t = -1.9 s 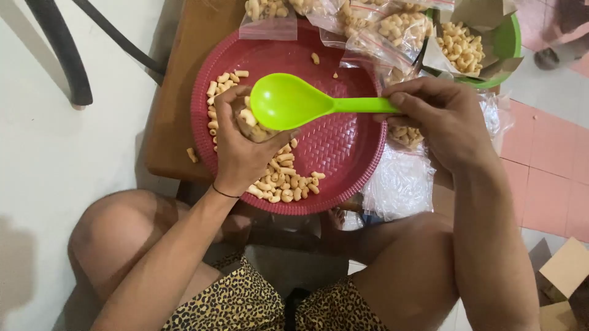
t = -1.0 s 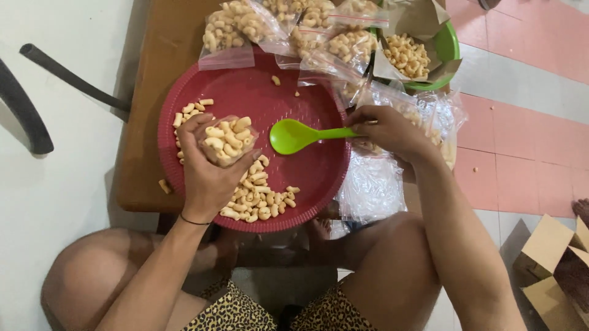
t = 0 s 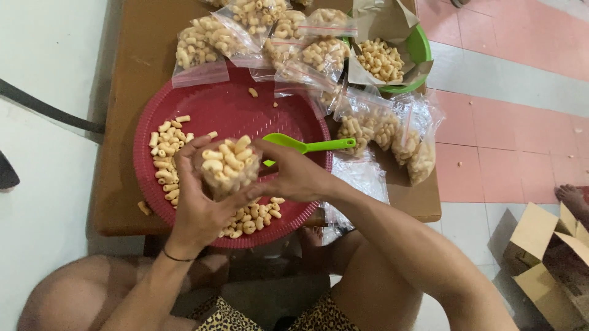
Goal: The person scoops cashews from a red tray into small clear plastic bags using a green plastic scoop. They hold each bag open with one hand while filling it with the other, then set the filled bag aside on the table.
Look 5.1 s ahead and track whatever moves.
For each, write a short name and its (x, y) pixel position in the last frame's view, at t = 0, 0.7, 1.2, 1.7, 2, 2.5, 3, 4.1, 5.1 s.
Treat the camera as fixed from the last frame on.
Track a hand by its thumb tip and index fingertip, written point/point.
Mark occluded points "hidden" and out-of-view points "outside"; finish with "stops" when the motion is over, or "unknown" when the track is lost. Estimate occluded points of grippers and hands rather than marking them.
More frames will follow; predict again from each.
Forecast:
clear zip bag full of snacks: (228, 167) (242, 172) (241, 176) (242, 180) (241, 176) (237, 179) (236, 177) (235, 170) (235, 177)
left hand: (260, 193)/(212, 142) (240, 174)/(236, 160) (245, 177)/(236, 160) (244, 177)/(241, 164) (241, 173)/(237, 163) (232, 171)/(226, 166) (230, 169)/(221, 157) (233, 170)/(227, 162) (223, 168)/(224, 168)
right hand: (244, 194)/(239, 155) (250, 178)/(248, 160) (249, 175)/(251, 165) (239, 179)/(245, 160) (239, 180)/(246, 163) (237, 182)/(242, 168) (241, 189)/(241, 173) (243, 172)/(245, 164) (234, 172)/(242, 177)

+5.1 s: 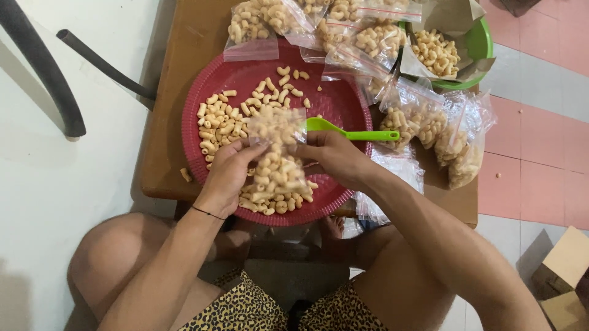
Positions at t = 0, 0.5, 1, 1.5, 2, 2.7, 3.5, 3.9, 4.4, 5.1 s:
clear zip bag full of snacks: (278, 154) (279, 163) (279, 143) (277, 142) (275, 148) (283, 159) (285, 168) (300, 144) hidden hidden
left hand: (267, 144)/(267, 145) (278, 152)/(279, 154) (265, 130)/(274, 136) (257, 130)/(262, 127) (262, 134)/(265, 136) (283, 154)/(281, 147) (282, 154)/(281, 152) (274, 143)/(266, 120) (255, 127)/(252, 124) (277, 145)/(275, 154)
right hand: (281, 149)/(285, 155) (288, 154)/(287, 156) (298, 133)/(293, 134) (312, 122)/(311, 119) (305, 132)/(303, 125) (295, 150)/(293, 141) (291, 155)/(288, 148) (323, 146)/(313, 134) (427, 4)/outside (393, 213)/(387, 204)

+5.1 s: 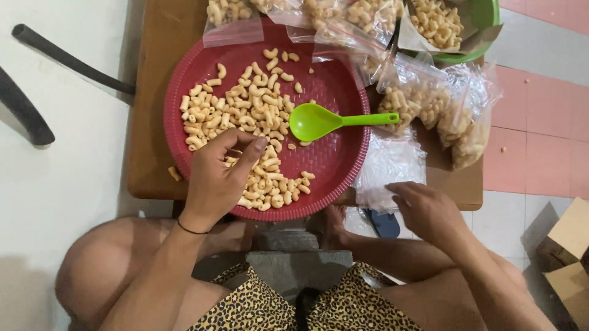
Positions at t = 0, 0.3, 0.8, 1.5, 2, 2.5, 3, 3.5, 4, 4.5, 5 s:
small clear zip bag: hidden hidden hidden hidden (468, 146) (326, 173) (312, 172) (307, 159) (276, 158) (304, 176) (313, 190)
empty clear zip bag: hidden hidden hidden hidden (454, 169) (377, 222) (338, 184) (349, 177) (391, 144) stops
left hand: (265, 141)/(265, 150) (266, 148)/(265, 149) (278, 159)/(277, 156) (287, 164)/(285, 161) (287, 171)/(287, 166) (299, 180)/(311, 172) (293, 169)/(305, 164) (286, 165)/(297, 162) (294, 169)/(285, 166) (304, 179)/(300, 172) (336, 243)/(327, 163)
right hand: (395, 199)/(389, 191) (414, 182)/(419, 182) (448, 159)/(460, 155) (378, 197)/(388, 176) (511, 163)/(518, 148) (387, 178)/(386, 151) (360, 180)/(358, 170) (382, 188)/(381, 171) (341, 178)/(344, 159) (317, 180)/(319, 159) (326, 193)/(320, 177)

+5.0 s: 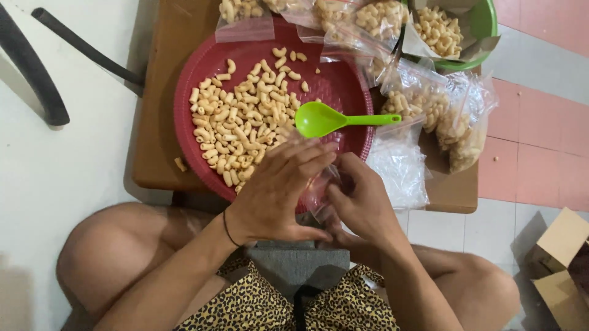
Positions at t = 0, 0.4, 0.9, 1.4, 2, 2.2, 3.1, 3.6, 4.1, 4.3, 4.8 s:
green plastic scoop: (338, 120) (334, 119) (345, 99) (317, 102) (302, 106) (326, 87) (321, 119) (303, 115) (358, 128) (326, 141) (322, 132)
small clear zip bag: (319, 182) (281, 155) (228, 118) (235, 117) (260, 129) (256, 126) (233, 116) (258, 131) (234, 117) (237, 120) (238, 126)
left hand: (341, 233)/(337, 153) (303, 163)/(297, 138) (268, 131)/(227, 85) (274, 133)/(228, 83) (292, 144)/(251, 98) (288, 142)/(249, 96) (270, 131)/(219, 82) (292, 146)/(247, 100) (270, 130)/(223, 86) (273, 131)/(227, 87) (281, 138)/(230, 88)
right hand: (331, 187)/(325, 171) (363, 131)/(359, 113) (373, 119)/(372, 106) (352, 122)/(346, 108) (367, 134)/(366, 115) (386, 126)/(390, 110) (353, 143)/(351, 124) (370, 145)/(370, 129) (394, 150)/(390, 130) (361, 163)/(354, 145) (351, 159)/(347, 142)

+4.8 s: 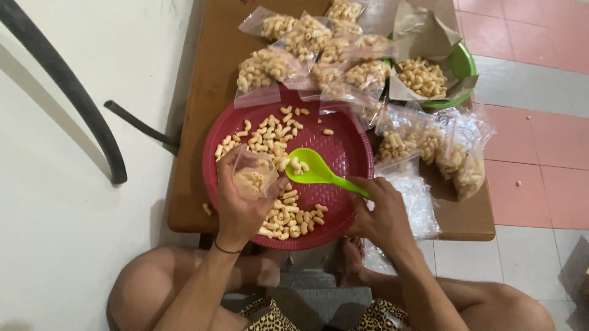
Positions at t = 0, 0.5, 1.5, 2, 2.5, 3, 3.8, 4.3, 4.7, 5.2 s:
green plastic scoop: (324, 174) (314, 157) (309, 131) (327, 123) (358, 110) (336, 120) (346, 111) (309, 145) (342, 115) (326, 108)
small clear zip bag: (252, 175) (269, 178) (274, 152) (278, 162) (289, 157) (292, 150) (276, 139) (275, 139) (285, 141) (291, 135)
left hand: (288, 182)/(245, 146) (298, 189)/(262, 150) (298, 153)/(271, 123) (303, 163)/(275, 133) (315, 158)/(286, 128) (320, 151)/(281, 117) (301, 141)/(265, 108) (300, 140)/(268, 108) (310, 145)/(278, 110) (318, 135)/(279, 105)
right hand: (354, 195)/(348, 180) (367, 191)/(361, 168) (336, 135)/(328, 126) (360, 133)/(350, 119) (404, 131)/(395, 111) (393, 139)/(386, 123) (371, 117)/(362, 105) (341, 142)/(328, 136) (378, 126)/(371, 116) (390, 132)/(388, 113)

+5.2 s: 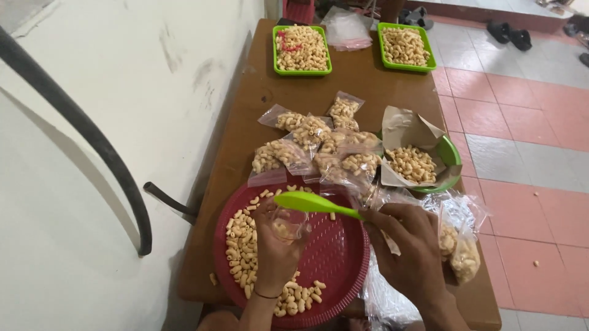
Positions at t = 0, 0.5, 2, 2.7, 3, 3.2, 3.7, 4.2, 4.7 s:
green plastic scoop: (316, 204) (323, 190) (331, 203) (311, 197) (345, 229) (323, 232) (323, 218) (335, 199) (344, 193)
small clear zip bag: (287, 224) (271, 225) (263, 223) (271, 223) (255, 221) (257, 222) (257, 222) (280, 223) (273, 221)
left hand: (309, 226)/(279, 198) (290, 228)/(261, 202) (282, 230)/(251, 200) (293, 230)/(261, 198) (277, 224)/(242, 196) (278, 226)/(243, 197) (283, 228)/(244, 199) (300, 234)/(268, 199) (296, 226)/(261, 198)
right hand: (369, 227)/(365, 212) (345, 204)/(344, 190) (364, 214)/(363, 203) (358, 220)/(363, 208) (369, 227)/(367, 221) (347, 229)/(344, 224) (351, 221)/(350, 217) (369, 223)/(378, 207) (378, 220)/(383, 202)

